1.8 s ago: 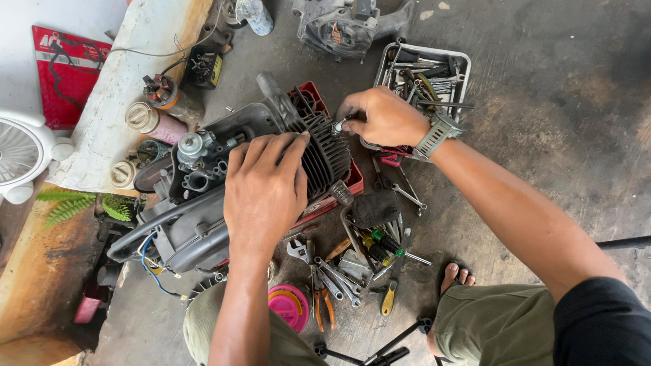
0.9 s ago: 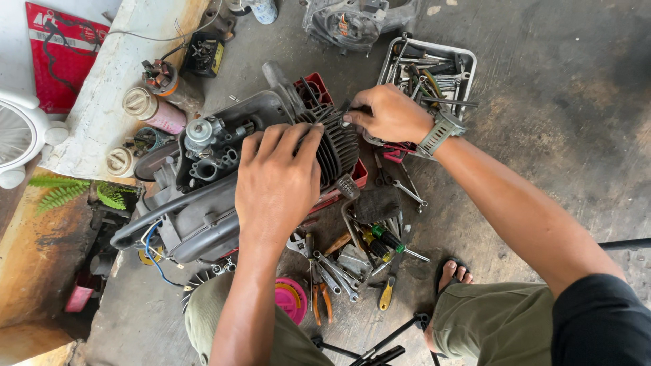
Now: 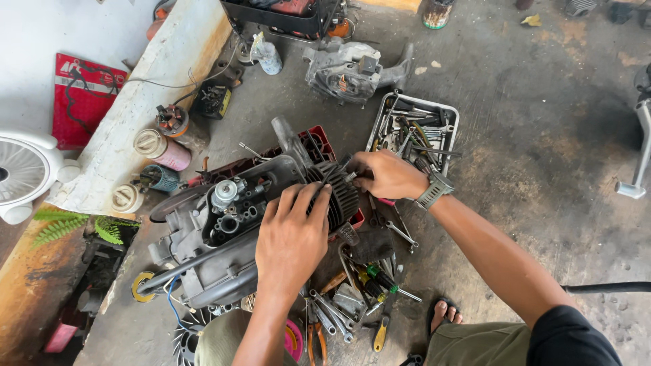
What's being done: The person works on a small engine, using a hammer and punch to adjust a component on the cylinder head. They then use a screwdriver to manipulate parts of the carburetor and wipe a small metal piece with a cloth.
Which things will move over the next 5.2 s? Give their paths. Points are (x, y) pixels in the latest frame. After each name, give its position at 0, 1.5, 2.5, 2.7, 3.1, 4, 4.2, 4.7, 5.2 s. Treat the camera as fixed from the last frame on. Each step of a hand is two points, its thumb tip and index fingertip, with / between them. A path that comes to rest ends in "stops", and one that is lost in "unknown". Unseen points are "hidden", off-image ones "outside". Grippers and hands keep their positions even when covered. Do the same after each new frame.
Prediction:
left hand: (323, 207)/(327, 189) (326, 209)/(330, 191) (326, 209)/(330, 191) (326, 208)/(329, 190) (326, 208)/(329, 190) (326, 208)/(329, 190) (328, 207)/(329, 189) (330, 209)/(329, 191) (356, 257)/(358, 245)
right hand: (354, 179)/(350, 171) (350, 177)/(350, 178) (350, 182)/(351, 178) (348, 179)/(356, 181) (347, 179)/(352, 180) (349, 175)/(348, 182) (347, 173)/(355, 187) (353, 178)/(357, 179) (380, 188)/(377, 201)

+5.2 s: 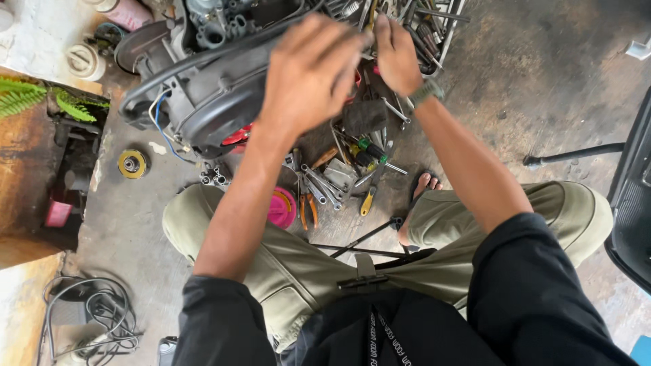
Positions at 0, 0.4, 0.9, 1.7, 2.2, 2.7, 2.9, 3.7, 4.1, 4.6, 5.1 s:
hammer-shaped metal socket wrench: hidden hidden hidden hidden (367, 128) (407, 39) outside outside outside (373, 8) (376, 5)
dark flat piece of cloth: (364, 117) (364, 117) (357, 122) (347, 147) (342, 149) (345, 143) stops
left hand: (360, 50)/(363, 37) (335, 140)/(338, 130) (342, 147)/(332, 123) (348, 148)/(334, 149) (346, 146)/(328, 149) (383, 123)/(371, 108) (404, 56)/(400, 41) (356, 11)/outside (361, 1)/outside outside/(349, 3) (408, 43)/(382, 13)
right hand: (381, 18)/(376, 40) (371, 124)/(379, 109) (378, 124)/(376, 121) (362, 132)/(370, 132) (369, 131)/(376, 124) (407, 43)/(414, 32) (407, 5)/outside outside outside outside outside

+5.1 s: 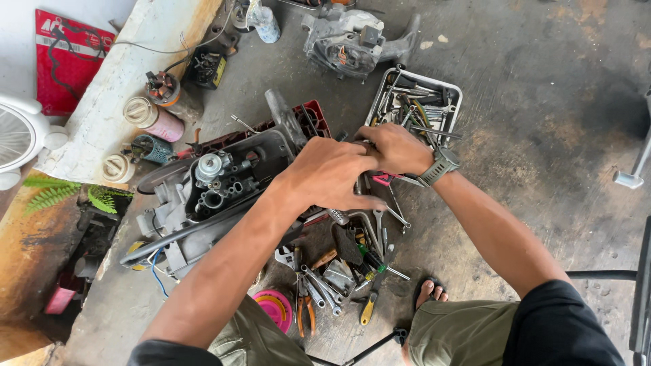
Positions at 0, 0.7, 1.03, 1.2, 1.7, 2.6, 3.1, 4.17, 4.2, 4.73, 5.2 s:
hammer-shaped metal socket wrench: (363, 163) (344, 137) (345, 133) (350, 149) (355, 149) (358, 169) (355, 166) (359, 155) (357, 155) (366, 157) (367, 148)
left hand: (388, 208)/(367, 174) (343, 207)/(338, 202) (325, 186)/(308, 157) (326, 186)/(310, 156) (320, 182)/(313, 153) (312, 177)/(310, 155) (311, 177)/(309, 156) (314, 171)/(309, 155) (314, 171)/(309, 156) (313, 164)/(314, 153) (315, 165)/(318, 152)
right hand: (356, 147)/(355, 144) (353, 153)/(354, 147) (352, 161)/(351, 131) (356, 164)/(348, 140) (350, 158)/(347, 137) (363, 164)/(349, 150) (355, 169)/(348, 149) (359, 167)/(351, 133) (358, 170)/(352, 135) (350, 163)/(372, 146) (359, 150)/(362, 149)

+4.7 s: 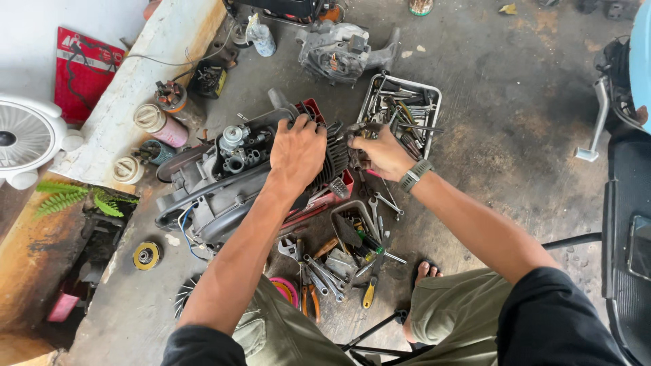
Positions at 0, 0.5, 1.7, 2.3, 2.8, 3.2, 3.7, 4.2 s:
hammer-shaped metal socket wrench: (361, 135) (361, 129) (380, 107) (376, 105) (369, 110) (365, 115) stops
left hand: (317, 139)/(317, 132) (319, 138)/(321, 128) (315, 139)/(328, 125) (326, 136)/(324, 128) (323, 133)/(325, 125) (325, 129)/(325, 135) (332, 124)/(327, 135) (330, 122)/(329, 133)
right hand: (348, 138)/(365, 127) (354, 130)/(357, 130) (368, 113)/(361, 120) (363, 112)/(364, 125) (357, 124)/(358, 129) (357, 131)/(355, 132) stops

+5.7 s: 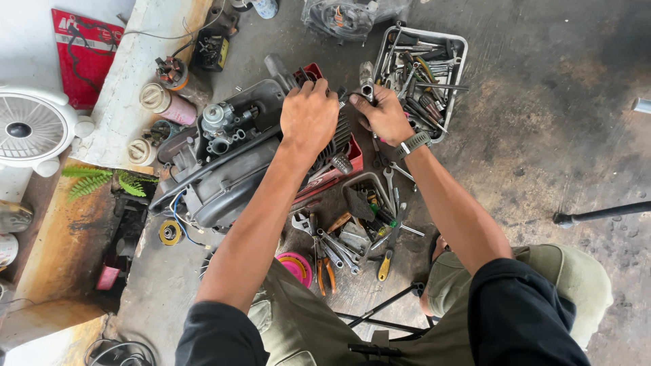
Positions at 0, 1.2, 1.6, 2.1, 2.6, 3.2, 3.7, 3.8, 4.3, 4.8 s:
hammer-shaped metal socket wrench: (367, 83) (367, 82) (368, 82) (367, 82) (370, 83) (367, 86) (382, 78) (379, 79) (380, 79) (371, 81)
right hand: (353, 97)/(351, 100) (354, 96)/(355, 103) (353, 97)/(353, 105) (354, 97)/(352, 105) (354, 97)/(349, 99) (358, 102)/(354, 102) (382, 103)/(384, 85) (380, 104)/(379, 87) (378, 105)/(374, 95) (375, 107)/(374, 91)

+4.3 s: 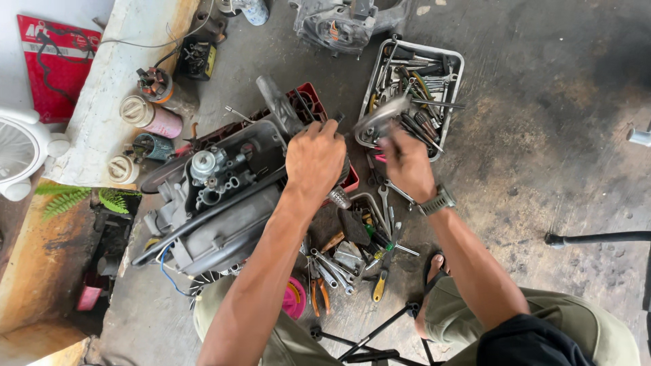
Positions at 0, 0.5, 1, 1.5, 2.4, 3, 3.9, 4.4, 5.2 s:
hammer-shaped metal socket wrench: (382, 116) (372, 117) (383, 113) (381, 112) (370, 117) (392, 105) (391, 107) (371, 118) (369, 120)
left hand: (327, 138)/(329, 155) (324, 141)/(327, 152) (325, 140)/(329, 142) (331, 140)/(331, 140) (329, 138)/(328, 145) (326, 139)/(329, 139) (325, 141)/(327, 141) (322, 141)/(326, 142) (319, 142)/(324, 152)
right hand: (379, 143)/(376, 131) (376, 145)/(376, 128) (382, 141)/(389, 135) (381, 141)/(387, 138) (379, 142)/(382, 139) (390, 134)/(395, 129) (390, 138)/(395, 134) (378, 145)/(380, 144) (372, 148)/(377, 146)

